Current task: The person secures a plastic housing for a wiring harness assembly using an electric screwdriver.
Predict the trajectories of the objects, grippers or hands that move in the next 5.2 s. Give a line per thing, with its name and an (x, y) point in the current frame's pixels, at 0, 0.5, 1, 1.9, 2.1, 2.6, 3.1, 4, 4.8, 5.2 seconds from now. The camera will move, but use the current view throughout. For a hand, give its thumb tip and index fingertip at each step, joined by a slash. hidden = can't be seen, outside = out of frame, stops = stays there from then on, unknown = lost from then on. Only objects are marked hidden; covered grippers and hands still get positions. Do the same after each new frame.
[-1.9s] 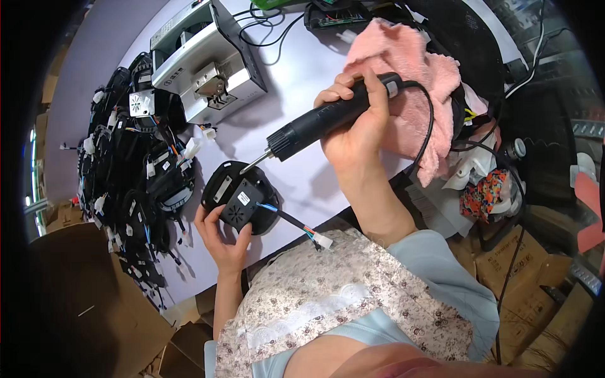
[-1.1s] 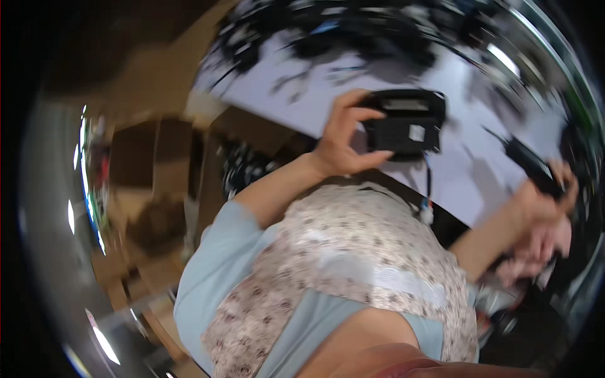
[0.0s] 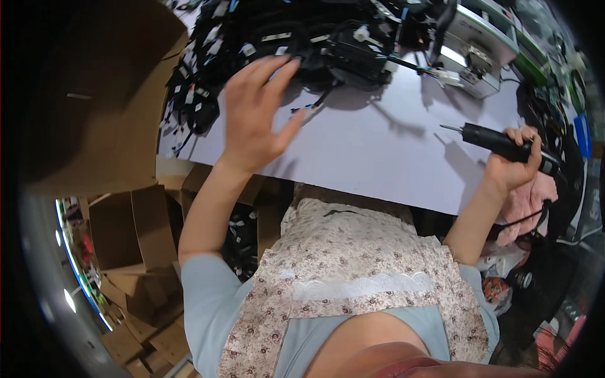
black electric screwdriver: (503, 146) (501, 147) (500, 145) (458, 151) (447, 159) (445, 159) (552, 128) (486, 134) (464, 144) (460, 149)
black plastic housing with wiring harness: (357, 63) (369, 61) (388, 136) (392, 138) (397, 139) stops
left hand: (300, 112)/(293, 65) (339, 75)/(376, 55) (358, 162)/(392, 139) (374, 161)/(386, 126) (373, 161)/(385, 125) (375, 159)/(389, 126) (381, 161)/(394, 129) stops
right hand: (536, 143)/(534, 138) (530, 141)/(531, 138) (536, 143)/(533, 131) (441, 154)/(430, 150) (430, 157)/(421, 155) (430, 158)/(419, 156) (584, 120)/(583, 112) (511, 89)/(508, 79) (454, 101)/(461, 100) (449, 109)/(455, 98)

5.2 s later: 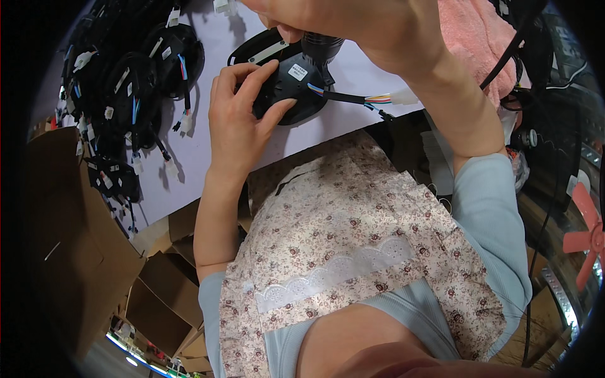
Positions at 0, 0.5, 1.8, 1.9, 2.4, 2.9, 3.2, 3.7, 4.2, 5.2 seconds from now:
black electric screwdriver: (323, 40) (328, 37) hidden hidden outside outside (248, 18) (221, 26) (230, 18) outside
black plastic housing with wiring harness: (280, 76) hidden (289, 73) (298, 67) (297, 69) (303, 67) (300, 69) (302, 69) (296, 78) hidden

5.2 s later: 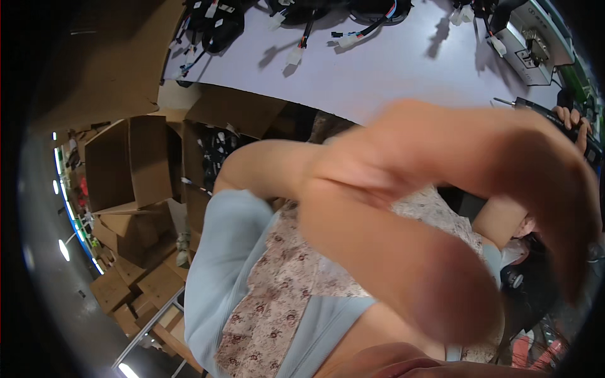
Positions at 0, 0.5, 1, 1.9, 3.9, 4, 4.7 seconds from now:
black electric screwdriver: (553, 116) (552, 130) (549, 131) (551, 130) hidden hidden (571, 104)

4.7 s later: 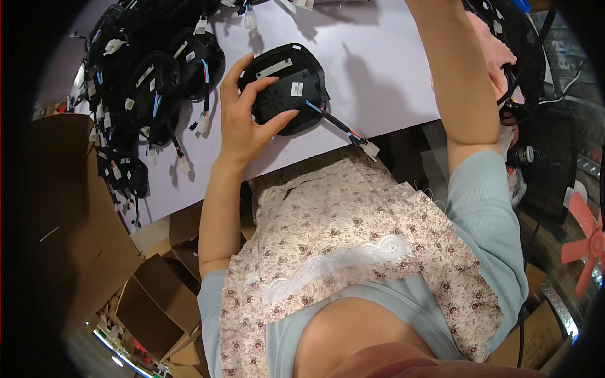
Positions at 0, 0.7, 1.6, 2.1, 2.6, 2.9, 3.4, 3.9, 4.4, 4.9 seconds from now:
black electric screwdriver: outside (327, 33) (313, 21) outside outside outside outside (274, 36) (268, 48) (276, 42)
black plastic housing with wiring harness: (284, 90) (282, 91) (284, 89) (318, 85) stops
left hand: (291, 113)/(275, 82) (292, 113)/(274, 84) (293, 110)/(274, 81) (325, 111)/(308, 78) (308, 117)/(286, 80) (307, 115)/(287, 80) (308, 112)/(288, 81) (313, 110)/(289, 79) stops
right hand: outside outside (260, 41)/(260, 18) unknown

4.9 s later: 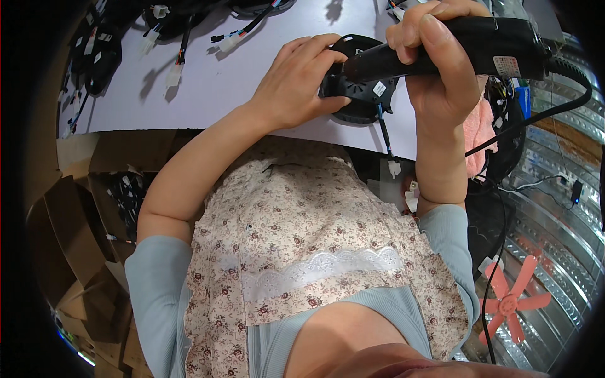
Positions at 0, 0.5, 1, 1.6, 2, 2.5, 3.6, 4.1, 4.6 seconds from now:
black electric screwdriver: (442, 52) (431, 50) (463, 80) (463, 74) (454, 72) (460, 76) (511, 84) (486, 38) (477, 89)
black plastic housing with wiring harness: (357, 80) (354, 81) (344, 79) hidden hidden hidden hidden hidden hidden
black plastic housing with wiring harness: hidden hidden hidden hidden hidden hidden (329, 69) (353, 78) (347, 75)
left hand: (339, 99)/(342, 58) (336, 99)/(338, 61) (321, 106)/(320, 65) (126, 211)/(119, 219) unknown
right hand: (430, 25)/(445, 15) (397, 32)/(420, 20) (484, 82)/(491, 79) (504, 77)/(507, 69) (476, 67)/(478, 59) (477, 69)/(479, 63) (535, 79)/(538, 79) outside/(512, 2) (529, 62)/(526, 55)

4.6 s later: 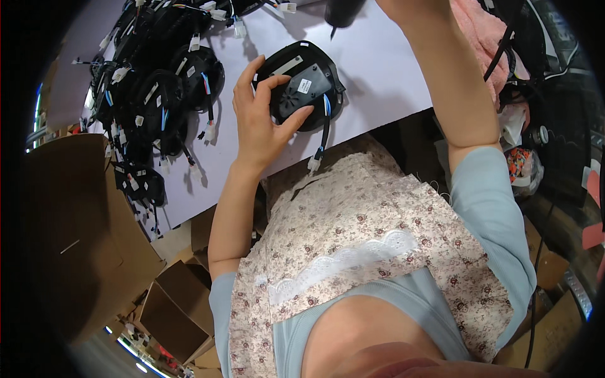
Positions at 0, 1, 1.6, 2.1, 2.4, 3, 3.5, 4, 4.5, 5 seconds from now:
black electric screwdriver: (346, 8) (326, 29) outside outside (239, 54) (230, 70) outside outside outside outside
black plastic housing with wiring harness: (299, 87) (300, 87) (301, 90) (305, 89) (304, 90) (305, 91) (287, 110) hidden hidden hidden
black plastic housing with wiring harness: (157, 102) (157, 102) (157, 102) (157, 102) (157, 102) (157, 102) (157, 102) (157, 102) (166, 104) (185, 104)
left hand: (308, 110)/(286, 81) (312, 110)/(287, 81) (313, 113)/(288, 84) (305, 117)/(278, 90) (308, 115)/(279, 92) (309, 114)/(281, 91) (303, 135)/(270, 117) (231, 270)/(227, 279) (146, 91)/(143, 85) (160, 91)/(157, 84)
right hand: outside (278, 24)/(298, 24) unknown

